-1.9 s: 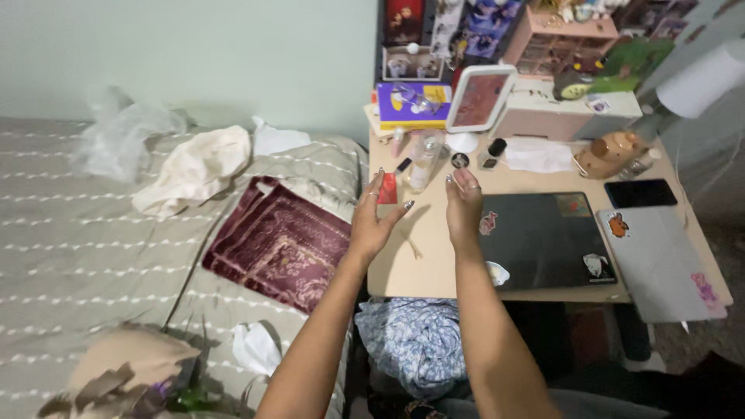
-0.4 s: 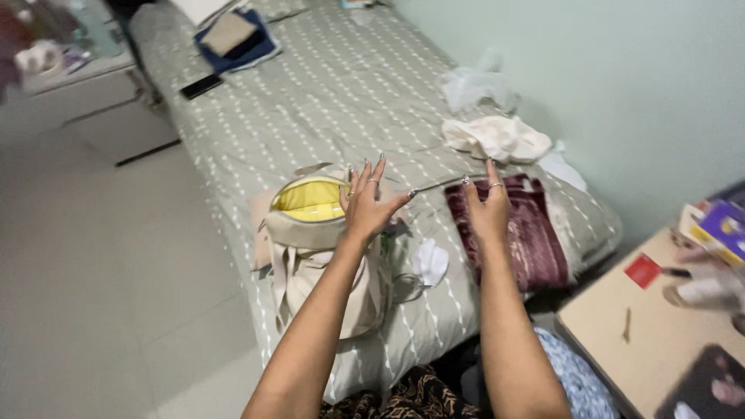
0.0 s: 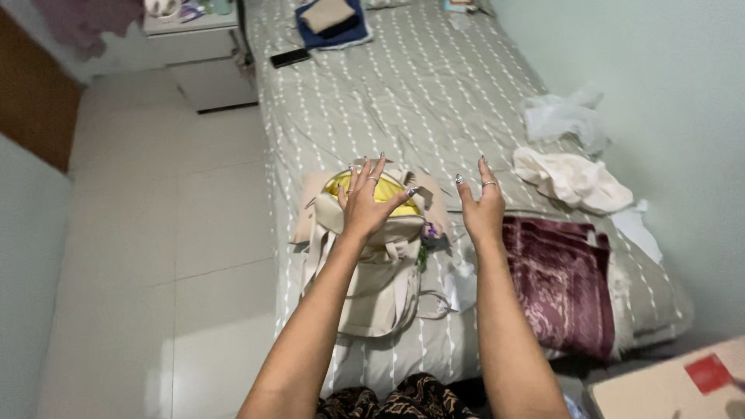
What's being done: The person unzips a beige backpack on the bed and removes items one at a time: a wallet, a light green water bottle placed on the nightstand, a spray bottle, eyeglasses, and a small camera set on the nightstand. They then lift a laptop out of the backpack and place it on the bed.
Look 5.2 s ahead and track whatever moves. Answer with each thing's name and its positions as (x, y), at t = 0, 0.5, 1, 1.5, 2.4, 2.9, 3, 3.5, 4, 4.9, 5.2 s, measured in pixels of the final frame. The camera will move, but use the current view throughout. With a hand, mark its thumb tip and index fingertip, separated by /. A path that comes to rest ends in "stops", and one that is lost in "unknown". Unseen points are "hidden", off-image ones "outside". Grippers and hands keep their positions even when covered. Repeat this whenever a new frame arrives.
beige backpack with yellow lining: (370, 250) (370, 250) (370, 250) (372, 264) (372, 279) (372, 307) (372, 310) (377, 317) (375, 329) (380, 321) (378, 320)
left hand: (409, 196)/(383, 157) (371, 191)/(337, 161) (377, 216)/(358, 191) (379, 236)/(366, 236) (363, 302)/(355, 299) (355, 359)/(351, 329) (355, 362)/(351, 335) (352, 395)/(352, 372) (368, 399)/(352, 389) (373, 402)/(353, 384) (371, 395)/(351, 385)
right hand: (460, 181)/(482, 156) (406, 167)/(421, 141) (389, 205)/(390, 181) (381, 238)/(372, 235) (381, 309)/(378, 301) (390, 322)/(372, 314) (391, 324)/(372, 315) (391, 321)/(364, 305) (377, 338)/(357, 344) (362, 351)/(363, 349) (352, 351)/(349, 342)

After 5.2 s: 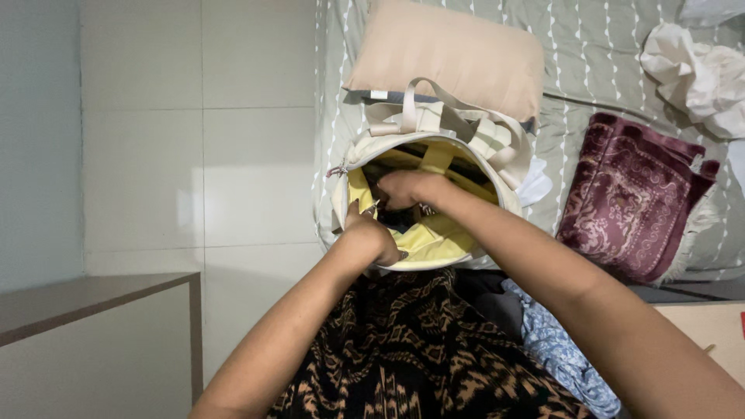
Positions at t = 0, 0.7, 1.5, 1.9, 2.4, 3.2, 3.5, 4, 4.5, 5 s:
beige backpack with yellow lining: (426, 189) (422, 179) (421, 145) (426, 122) (432, 109) stops
black-framed eyeglasses: (398, 213) (412, 180) (480, 99) (525, 70) (534, 77) (518, 118) (571, 145) (674, 246) (721, 337) (709, 394)
left hand: (402, 256)/(381, 242) (392, 233)/(385, 225) (443, 162)/(422, 159) (443, 122)/(434, 114) (462, 41)/(483, 43) (456, 78)/(482, 72) (503, 111)/(524, 106) (603, 246)/(632, 215) (636, 316)/(672, 304) (636, 372)/(664, 357)
right hand: (387, 212)/(384, 203) (425, 166)/(418, 166) (480, 120)/(475, 93) (526, 87)/(509, 77) (553, 83)/(503, 73) (581, 111)/(565, 103) (623, 153)/(618, 137) (687, 259)/(697, 240) (675, 353)/(727, 339) (659, 402)/(702, 395)

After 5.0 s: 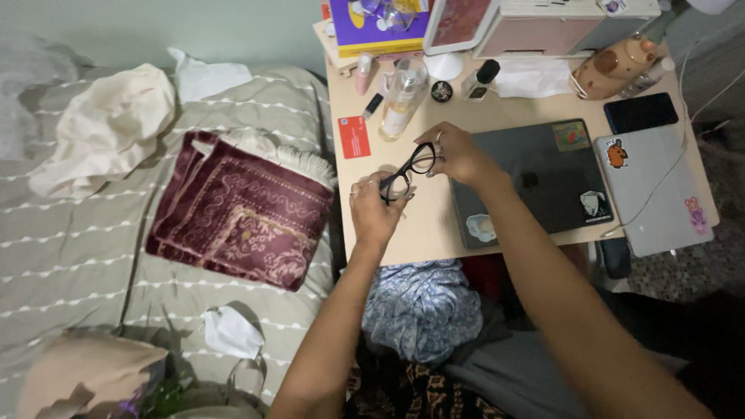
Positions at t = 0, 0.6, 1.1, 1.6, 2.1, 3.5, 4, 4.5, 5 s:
beige backpack with yellow lining: (192, 407) (192, 407) (192, 407) (192, 407) (192, 407) (192, 407) (192, 407) outside outside
black-framed eyeglasses: (409, 172) (414, 171) (412, 161) (402, 152) stops
left hand: (405, 199)/(387, 177) (415, 196)/(394, 175) (418, 194)/(384, 156) (399, 207)/(348, 150) (315, 260)/(235, 208) outside outside outside outside/(181, 415)
right hand: (431, 174)/(418, 142) (432, 171)/(415, 142) (427, 170)/(427, 124) (405, 159)/(423, 113) (336, 195)/(338, 148) outside outside outside outside

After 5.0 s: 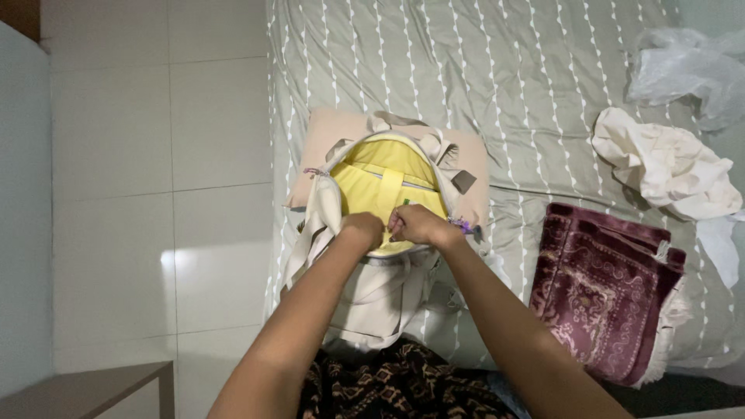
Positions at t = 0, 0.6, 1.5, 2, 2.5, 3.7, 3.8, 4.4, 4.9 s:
beige backpack with yellow lining: (375, 233) (375, 243) (371, 275) (373, 290) (369, 275) (367, 280) (369, 278) (367, 290) (365, 278)
left hand: (376, 240)/(378, 232) (378, 264)/(370, 246) (359, 334)/(364, 315) (364, 356)/(361, 329) (354, 347)/(351, 328) (354, 348)/(351, 328) (354, 348)/(352, 328) (357, 363)/(352, 338) (362, 337)/(345, 309)
right hand: (391, 240)/(389, 228) (387, 269)/(388, 247) (386, 296)/(359, 275) (364, 313)/(344, 302) (355, 312)/(351, 296) (350, 332)/(347, 312) (347, 327)/(342, 303) (355, 331)/(345, 314) (357, 310)/(350, 285)

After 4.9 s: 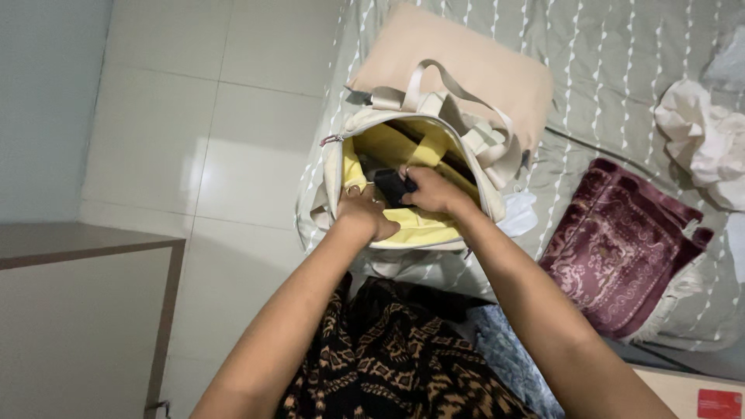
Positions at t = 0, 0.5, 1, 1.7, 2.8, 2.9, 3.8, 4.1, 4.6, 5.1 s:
beige backpack with yellow lining: (410, 177) (416, 163) (451, 115) (451, 115) (451, 115) (451, 115) (451, 115) (451, 115) (451, 115) hidden
bunch of keys with black pouch: (393, 186) (433, 131) (483, 70) (493, 51) (214, 16) (203, 9) outside outside outside outside
left hand: (394, 227)/(380, 205) (423, 167)/(406, 139) (468, 114)/(461, 90) (469, 80)/(470, 55) (262, 52)/(257, 17) (252, 44)/(243, 10) outside outside outside outside
right hand: (396, 201)/(395, 178) (428, 130)/(424, 116) (483, 50)/(466, 51) (526, 26)/(497, 26) (242, 29)/(257, 10) (229, 21)/(238, 10) outside outside outside outside

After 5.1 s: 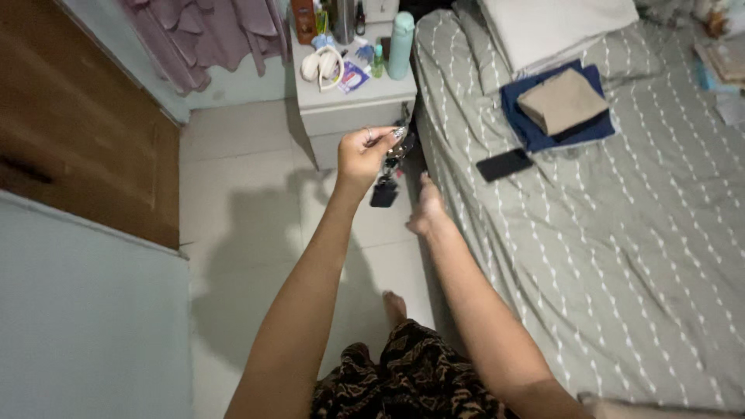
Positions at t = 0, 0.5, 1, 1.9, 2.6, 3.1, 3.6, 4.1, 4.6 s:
bunch of keys with black pouch: (390, 172) (399, 86) (373, 45) (366, 9) (366, 14) (380, 44) (374, 51) (372, 54) (372, 41)
left hand: (397, 132)/(401, 126) (400, 54)/(398, 44) (384, 53)/(376, 39) (373, 6)/(361, 0) (375, 8)/(364, 8) (387, 35)/(373, 45) (381, 40)/(362, 49) (380, 42)/(363, 50) (381, 40)/(363, 44)
right hand: (420, 162)/(416, 179) (398, 65)/(398, 57) (380, 7)/(375, 11) outside outside (395, 34)/(392, 33) (389, 43)/(390, 41) (386, 48)/(386, 45) (394, 42)/(394, 41)

